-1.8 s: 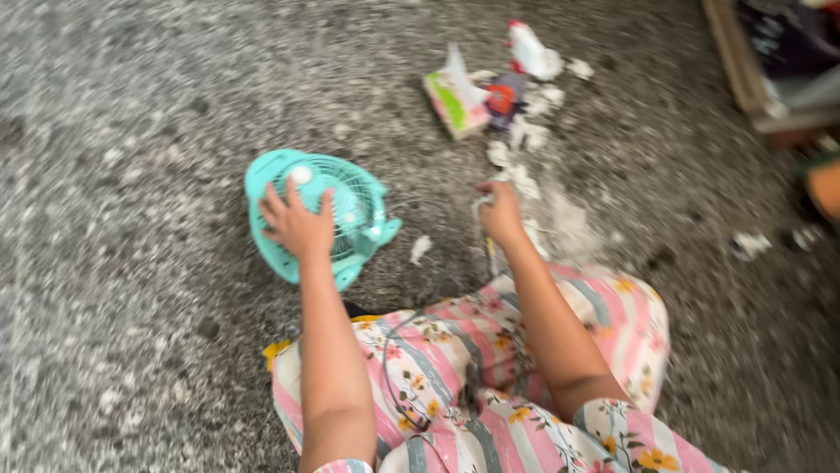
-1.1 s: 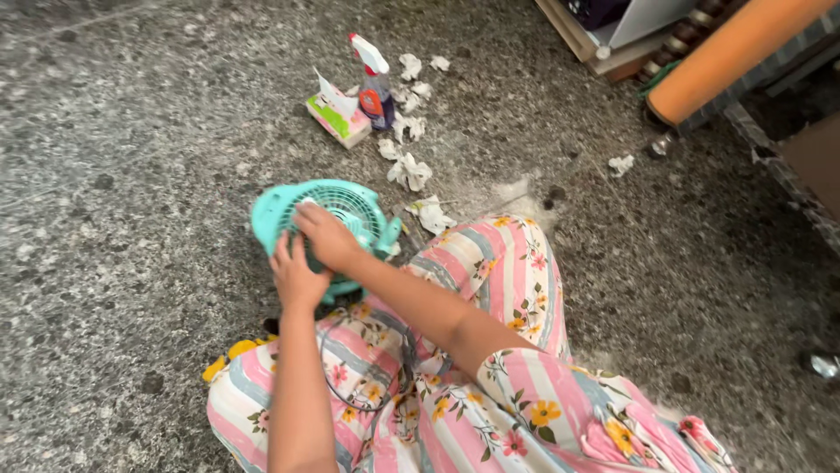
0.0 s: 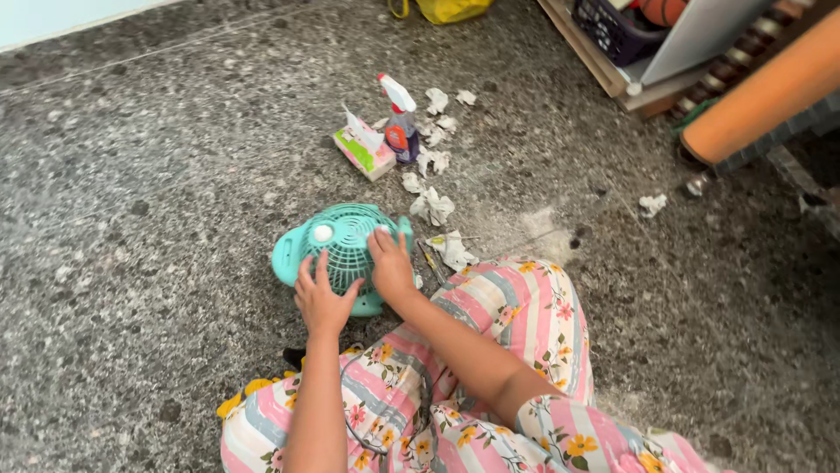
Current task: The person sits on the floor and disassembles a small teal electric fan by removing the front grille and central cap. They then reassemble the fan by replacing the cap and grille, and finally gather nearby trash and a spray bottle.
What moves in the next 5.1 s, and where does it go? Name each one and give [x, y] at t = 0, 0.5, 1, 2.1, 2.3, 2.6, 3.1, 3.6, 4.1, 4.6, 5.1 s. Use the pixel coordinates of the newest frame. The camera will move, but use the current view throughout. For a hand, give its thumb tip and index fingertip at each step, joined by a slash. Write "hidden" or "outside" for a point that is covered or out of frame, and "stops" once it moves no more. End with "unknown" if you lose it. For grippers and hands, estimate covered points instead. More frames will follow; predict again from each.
teal penguin-shaped electric fan: [341, 256] [349, 255] [350, 258] [367, 266] [361, 256] [300, 276] [292, 347] [292, 349] [306, 348] [291, 356] [284, 323]
white round fan grille with yellow cap: hidden hidden hidden hidden hidden hidden [288, 295] [312, 327] [340, 335] [324, 341] [319, 305]
crumpled white tissue: [382, 231] [384, 234] [389, 257] [429, 218] [419, 232] [403, 252] [403, 260] [402, 273] [400, 296] [394, 290] hidden
left hand: [361, 281]/[325, 251] [359, 274]/[328, 256] [368, 277]/[322, 250] [302, 262]/[306, 264] [300, 246]/[288, 251] [269, 277]/[233, 262] [164, 440]/[143, 366] [199, 429]/[180, 392] [228, 433]/[186, 384] [221, 447]/[165, 395] [244, 403]/[173, 375]
right hand: [380, 261]/[372, 236] [385, 266]/[371, 243] [391, 288]/[378, 263] [430, 224]/[424, 212] [429, 241]/[419, 232] [411, 251]/[395, 245] [401, 241]/[373, 272] [414, 303]/[407, 287] [413, 284]/[397, 273] [404, 285]/[381, 248] [313, 446]/[277, 442]

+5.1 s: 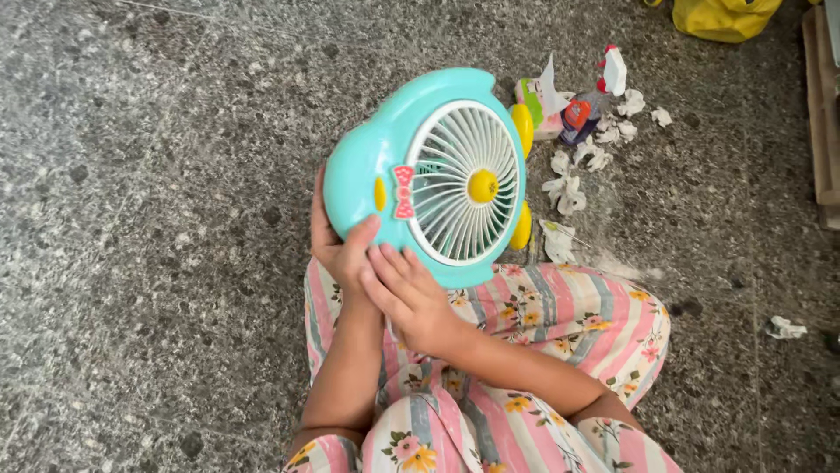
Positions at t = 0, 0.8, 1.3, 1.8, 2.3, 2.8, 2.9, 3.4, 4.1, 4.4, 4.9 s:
teal penguin-shaped electric fan: [430, 181] [355, 178] [362, 169] [347, 157] [356, 157] [358, 157] [356, 157] [367, 163] [376, 139] [375, 137] [371, 127]
white round fan grille with yellow cap: [466, 184] [387, 178] [397, 170] [369, 152] [380, 157] [382, 157] [382, 157] [391, 165] [405, 140] [408, 145] hidden
crumpled white tissue: hidden hidden hidden hidden hidden hidden hidden [540, 197] [494, 205] [449, 197] [423, 174]
left hand: [372, 221]/[330, 170] [276, 226]/[242, 172] [304, 213]/[258, 165] [315, 166]/[276, 138] [343, 163]/[308, 132] [351, 166]/[319, 137] [350, 165]/[318, 135] [355, 163]/[311, 141] [458, 175]/[458, 168] [399, 107]/[401, 94] [404, 119]/[409, 102]
right hand: [386, 296]/[369, 271] [464, 221]/[461, 192] [486, 221]/[473, 201] [468, 275]/[478, 269] [428, 274]/[418, 258] [462, 253]/[464, 249] [504, 236]/[500, 230] [551, 197]/[559, 195] [477, 203]/[480, 183] [448, 184]/[444, 181] [413, 162]/[414, 162]

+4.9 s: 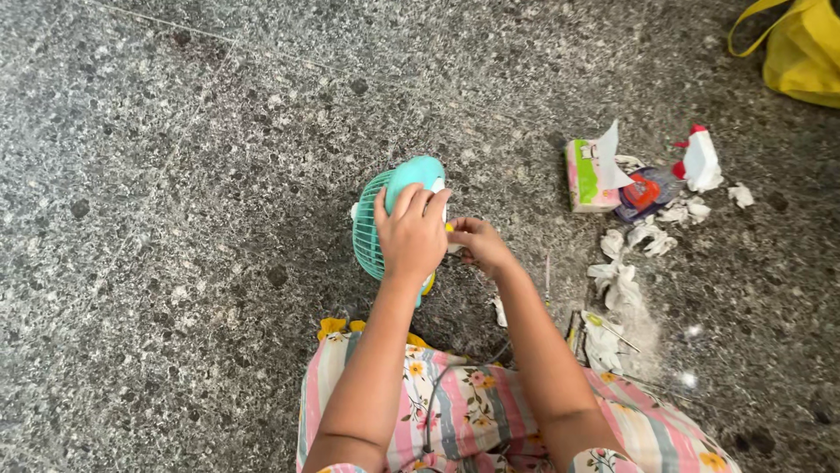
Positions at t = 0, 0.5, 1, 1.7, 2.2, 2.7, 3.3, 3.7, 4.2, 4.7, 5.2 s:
teal penguin-shaped electric fan: [400, 221] [396, 210] [397, 213] [390, 222] [408, 262] [410, 271] [410, 277] [412, 278] [410, 292] [420, 275] [428, 264]
white round fan grille with yellow cap: hidden hidden hidden hidden [457, 264] [458, 279] [455, 286] [454, 289] [436, 309] [426, 305] [434, 292]
crumpled white tissue: [454, 247] [460, 251] [463, 250] hidden hidden hidden hidden hidden [466, 321] [465, 289] [464, 281]
left hand: [439, 211]/[446, 194] [442, 209]/[449, 189] [443, 207]/[449, 194] [445, 210]/[452, 197] [454, 211]/[454, 192] [456, 226]/[459, 202] [454, 233]/[461, 212] [455, 234]/[461, 212] [407, 263]/[411, 252] [413, 280]/[375, 268] [422, 279]/[387, 253]
right hand: [445, 234]/[446, 231] [453, 227]/[453, 235] [459, 250]/[457, 230] [457, 233]/[456, 237] [445, 278]/[453, 280] [443, 277]/[448, 283] [438, 281]/[445, 292] [440, 282]/[446, 291] [472, 299]/[472, 299] [455, 283]/[465, 271] [463, 271]/[462, 251]

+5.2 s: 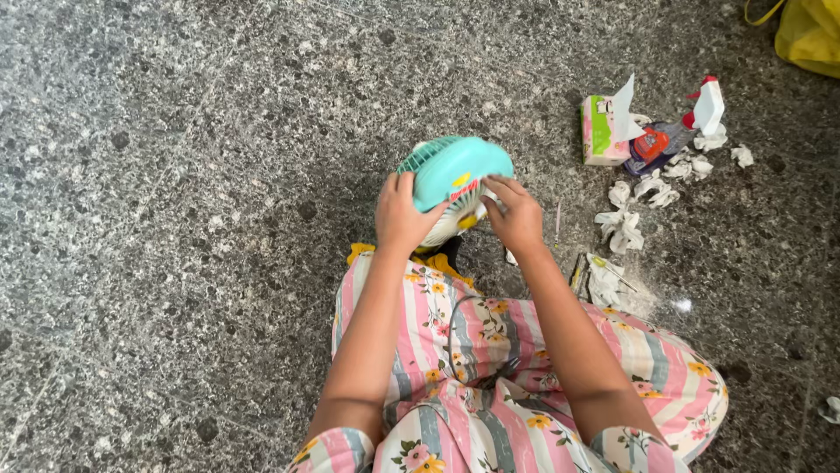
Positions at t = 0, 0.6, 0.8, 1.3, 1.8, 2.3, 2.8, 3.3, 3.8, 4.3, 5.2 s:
teal penguin-shaped electric fan: [453, 187] [412, 170] [412, 168] [422, 175] [427, 174] [432, 189] [440, 184] [449, 190] [444, 192] [454, 185] [471, 167]
white round fan grille with yellow cap: [457, 214] [431, 170] [433, 168] [442, 177] [440, 183] [441, 199] [448, 195] [457, 203] [445, 206] [461, 191] [474, 159]
crumpled white tissue: [484, 206] [475, 216] [471, 206] hidden hidden hidden hidden hidden hidden hidden [547, 196]
left hand: [445, 203]/[413, 176] [391, 179]/[366, 162] [393, 181]/[367, 164] [396, 187]/[372, 171] [389, 182]/[358, 179] [402, 189]/[398, 159] [404, 185]/[405, 167] [418, 168]/[415, 148] [416, 168]/[404, 145] [436, 169]/[429, 149] [417, 156]/[424, 148]
right hand: [484, 198]/[484, 178] [481, 191]/[472, 196] [476, 179]/[468, 194] [487, 168]/[483, 178] [486, 169]/[480, 166] [480, 192]/[477, 186] [484, 182]/[480, 172] [438, 182]/[450, 169] [468, 187]/[484, 181] [512, 192]/[512, 194] [541, 175]/[553, 170]

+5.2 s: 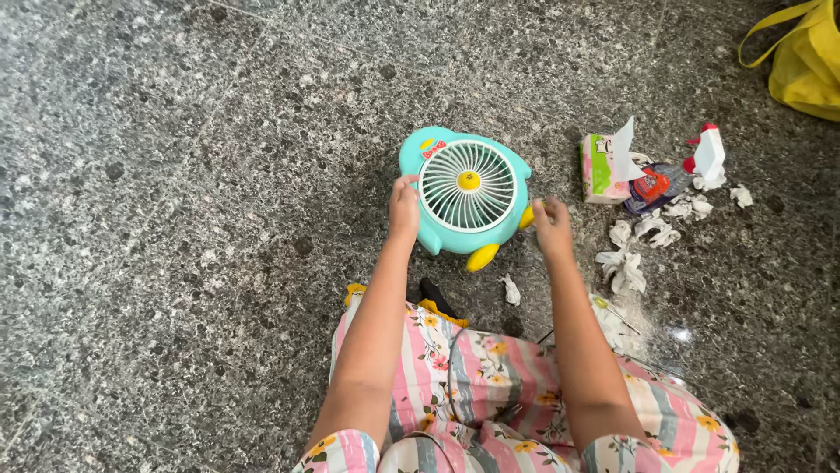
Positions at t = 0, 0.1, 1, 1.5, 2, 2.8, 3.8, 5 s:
teal penguin-shaped electric fan: [465, 193] [463, 193] [474, 207] [526, 395] [538, 420] [539, 424] [546, 425] [541, 419]
white round fan grille with yellow cap: [467, 185] [465, 186] [473, 202] [525, 392] [545, 424] [550, 434] [553, 438] [547, 430]
crumpled white tissue: [541, 221] [566, 241] stops
left hand: [411, 183]/[418, 174] [414, 192]/[421, 181] [357, 216]/[365, 215] [483, 324]/[465, 324] [524, 345]/[480, 323] [576, 375]/[571, 342] [580, 382]/[577, 356] [575, 377]/[574, 350]
right hand: [535, 201]/[546, 195] [523, 196]/[544, 188] [520, 265]/[523, 261] outside [546, 460]/[553, 426] [557, 434]/[558, 418] [552, 428]/[567, 425] [543, 426]/[555, 403]

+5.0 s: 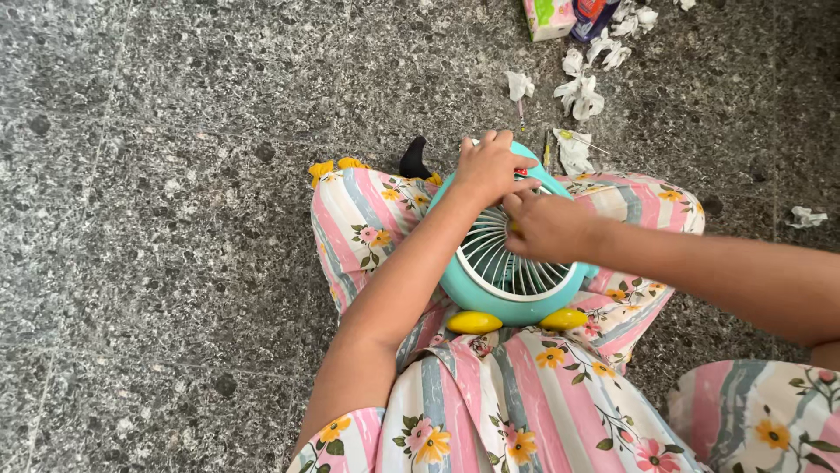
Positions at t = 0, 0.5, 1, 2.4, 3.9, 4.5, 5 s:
white round fan grille with yellow cap: [514, 240] [515, 246] [516, 245] [523, 234] [531, 237] [517, 232] [510, 236]
left hand: [536, 191]/[532, 168] [540, 196]/[537, 174] [540, 193]/[537, 172] [485, 298]/[495, 236] [497, 247]/[478, 253] [496, 225]/[492, 224] [502, 247]/[485, 223]
right hand: [510, 237]/[519, 216] [502, 234]/[526, 214] [519, 246]/[517, 225] [540, 240]/[521, 218] [533, 225]/[547, 221] [517, 215]/[526, 215] [523, 215]/[523, 218]

